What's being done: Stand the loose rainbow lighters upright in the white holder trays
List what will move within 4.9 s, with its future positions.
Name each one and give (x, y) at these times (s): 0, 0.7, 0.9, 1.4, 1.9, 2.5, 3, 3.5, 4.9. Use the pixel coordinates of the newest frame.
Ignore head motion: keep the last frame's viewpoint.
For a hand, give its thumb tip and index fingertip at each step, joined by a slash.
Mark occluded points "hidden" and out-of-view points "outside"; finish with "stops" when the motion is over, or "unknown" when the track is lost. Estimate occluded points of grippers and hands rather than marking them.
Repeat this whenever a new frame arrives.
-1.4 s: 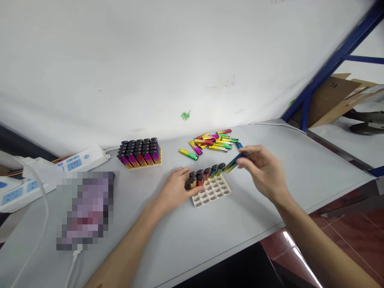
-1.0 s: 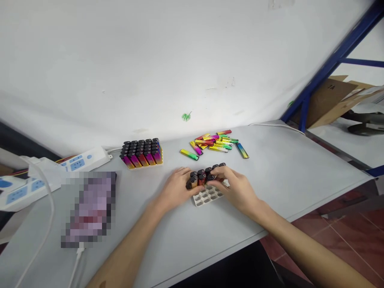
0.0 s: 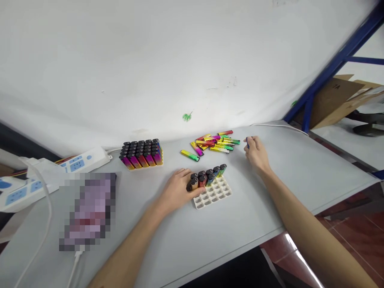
blue and yellow lighter: (248, 145) (246, 149) (246, 150) (240, 149) (239, 149) (244, 167) (217, 178) (217, 175) (217, 175)
right hand: (250, 137)/(245, 144) (248, 138)/(247, 152) (247, 140)/(245, 153) (244, 138)/(235, 152) (242, 139)/(233, 152) (243, 159)/(238, 162) (216, 179)/(226, 175) (224, 166)/(229, 172) (242, 142)/(237, 146)

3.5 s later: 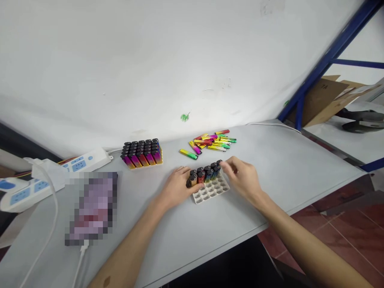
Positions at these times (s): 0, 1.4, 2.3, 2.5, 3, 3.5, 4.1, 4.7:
gold metallic lighter: hidden (240, 154) (240, 151) (239, 152) (239, 152) (229, 163) (221, 169) (221, 170)
right hand: (221, 162)/(226, 169) (238, 140)/(234, 145) (242, 140)/(242, 156) (240, 141)/(244, 156) (242, 140)/(234, 154) (227, 156)/(229, 159) (223, 170)/(226, 167) (229, 154)/(229, 148)

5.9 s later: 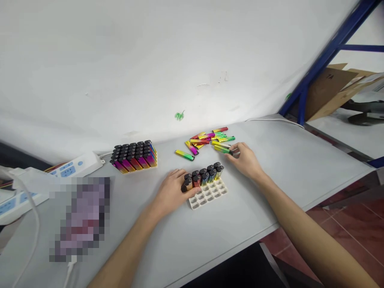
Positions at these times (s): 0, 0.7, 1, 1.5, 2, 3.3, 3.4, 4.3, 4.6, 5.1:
green and yellow lighter: (224, 150) (230, 150) (233, 150) (231, 151) (231, 153) (232, 172) (230, 177) (191, 188) stops
left hand: (200, 187)/(192, 186) (200, 187)/(192, 186) (200, 188)/(193, 186) (201, 187)/(192, 187) (200, 187)/(193, 186) (191, 192)/(191, 187) (188, 193)/(191, 189) (200, 197)/(198, 175) (199, 195)/(196, 180) (198, 195)/(196, 182)

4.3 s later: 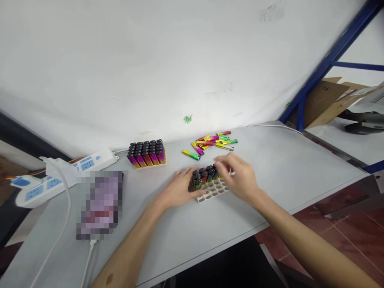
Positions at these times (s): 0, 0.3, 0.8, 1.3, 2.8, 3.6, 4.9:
silver and gold lighter: (224, 147) (224, 147) (223, 147) (242, 148) (241, 150) (240, 150) (209, 180)
left hand: (205, 191)/(204, 172) (204, 190)/(202, 177) (204, 189)/(201, 178) stops
right hand: (217, 163)/(214, 162) (231, 148)/(233, 146) (229, 150)/(230, 149) (241, 138)/(239, 144) (240, 143)/(244, 155) (242, 140)/(238, 155) (214, 183)/(212, 177)

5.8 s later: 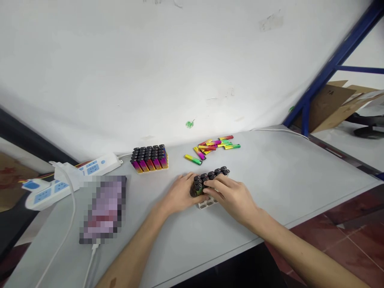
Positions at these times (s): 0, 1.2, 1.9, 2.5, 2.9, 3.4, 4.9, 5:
green and yellow lighter: (232, 146) (235, 149) (246, 153) (246, 154) (246, 155) (246, 155) (213, 182) (211, 183)
white holder tray: (213, 196) (213, 196) (213, 193) (214, 190) (211, 188) (213, 189) (218, 188) (218, 188)
left hand: (208, 197)/(204, 186) (208, 197)/(203, 180) (204, 193)/(197, 178) (201, 190)/(196, 182) (199, 189)/(191, 179) (201, 190)/(194, 180) (207, 192)/(193, 167) (206, 191)/(192, 166)
right hand: (208, 189)/(205, 187) (241, 153)/(241, 150) (241, 144)/(237, 151) (242, 145)/(241, 162) (241, 147)/(243, 162) (242, 146)/(243, 162) (215, 187)/(214, 181) (213, 187)/(211, 182)

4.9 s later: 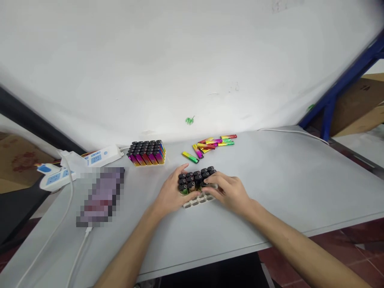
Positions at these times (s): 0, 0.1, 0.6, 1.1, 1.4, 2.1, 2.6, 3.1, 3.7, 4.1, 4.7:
red and gold lighter: hidden hidden (222, 146) (222, 147) (240, 153) (236, 159) (234, 157) (228, 165) (204, 178) stops
left hand: (197, 193)/(187, 166) (197, 191)/(186, 165) (197, 190)/(183, 162) (196, 195)/(187, 165) (195, 194)/(190, 170) (195, 194)/(190, 174) (195, 192)/(191, 174) (193, 189)/(187, 172) stops
right hand: (204, 189)/(205, 183) (202, 188)/(202, 183) (223, 155)/(222, 149) (227, 145)/(227, 145) (243, 143)/(237, 151) (236, 147)/(235, 164) (233, 148)/(226, 158) (230, 156)/(228, 155) (209, 185)/(208, 179) (209, 180)/(212, 174) (224, 162)/(220, 160)

